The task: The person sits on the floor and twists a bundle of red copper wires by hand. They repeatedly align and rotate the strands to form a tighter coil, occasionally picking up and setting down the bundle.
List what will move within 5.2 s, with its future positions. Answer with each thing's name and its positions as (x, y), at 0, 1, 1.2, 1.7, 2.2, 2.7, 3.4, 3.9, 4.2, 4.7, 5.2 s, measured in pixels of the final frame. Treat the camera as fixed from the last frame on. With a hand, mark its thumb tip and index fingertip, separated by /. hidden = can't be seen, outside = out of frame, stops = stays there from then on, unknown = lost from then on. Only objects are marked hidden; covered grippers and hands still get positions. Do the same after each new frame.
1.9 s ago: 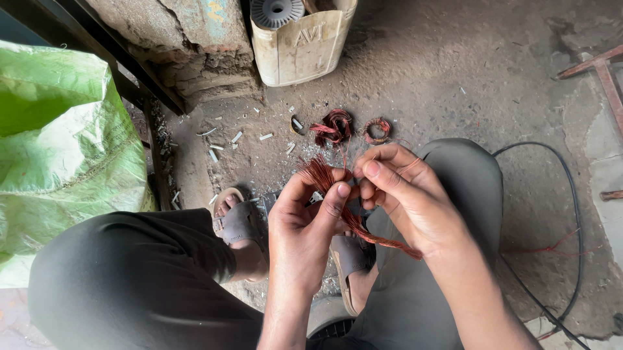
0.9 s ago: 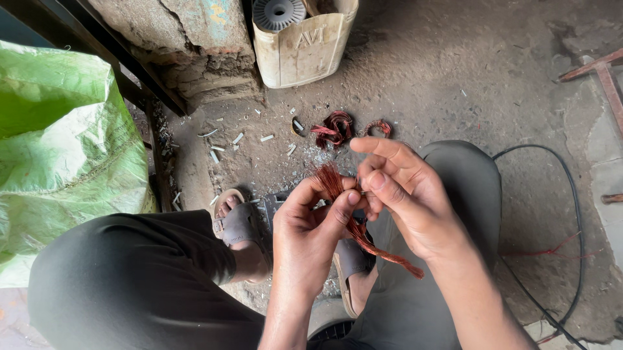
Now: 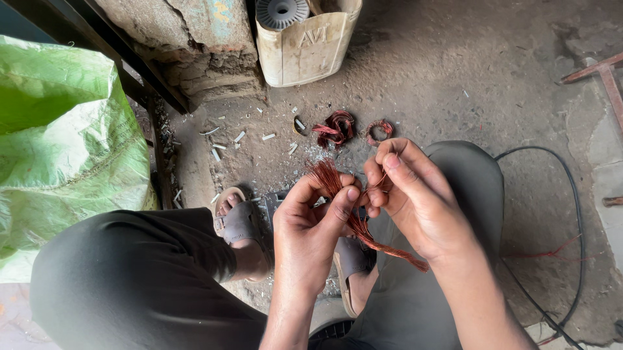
right hand: (397, 157)/(379, 159) (379, 172)/(371, 170) (384, 169)/(374, 167) (372, 184)/(361, 163) (375, 178)/(366, 171) (386, 172)/(363, 154) (378, 179)/(371, 173) (381, 176)/(374, 172) (386, 165)/(377, 161) (382, 166)/(376, 162) (369, 179)/(363, 171)

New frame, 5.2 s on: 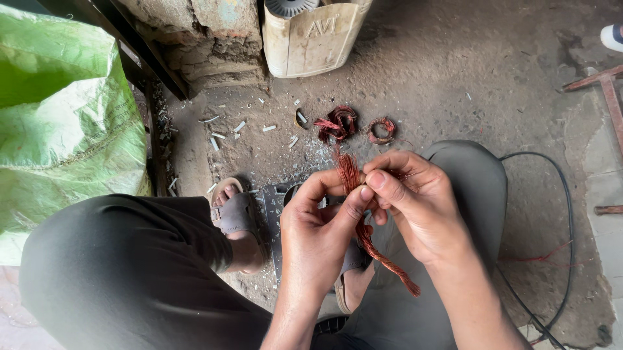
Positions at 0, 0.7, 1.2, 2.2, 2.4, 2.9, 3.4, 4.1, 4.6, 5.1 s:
right hand: (380, 178)/(373, 170) (397, 162)/(389, 161) (389, 165)/(382, 160) (396, 165)/(389, 161) (397, 168)/(382, 148) (389, 172)/(382, 170) (388, 170)/(381, 169) (390, 169)/(384, 161) (385, 174)/(379, 170) (390, 172)/(383, 169)

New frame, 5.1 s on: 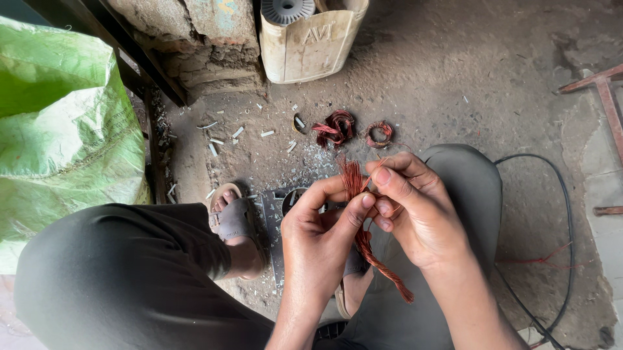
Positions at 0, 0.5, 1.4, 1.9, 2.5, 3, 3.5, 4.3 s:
right hand: (385, 174)/(379, 171) (387, 172)/(380, 170) (378, 189)/(368, 161) (384, 172)/(376, 167) (377, 180)/(371, 172) (399, 162)/(388, 162) (381, 178)/(375, 174) (382, 182)/(368, 162)

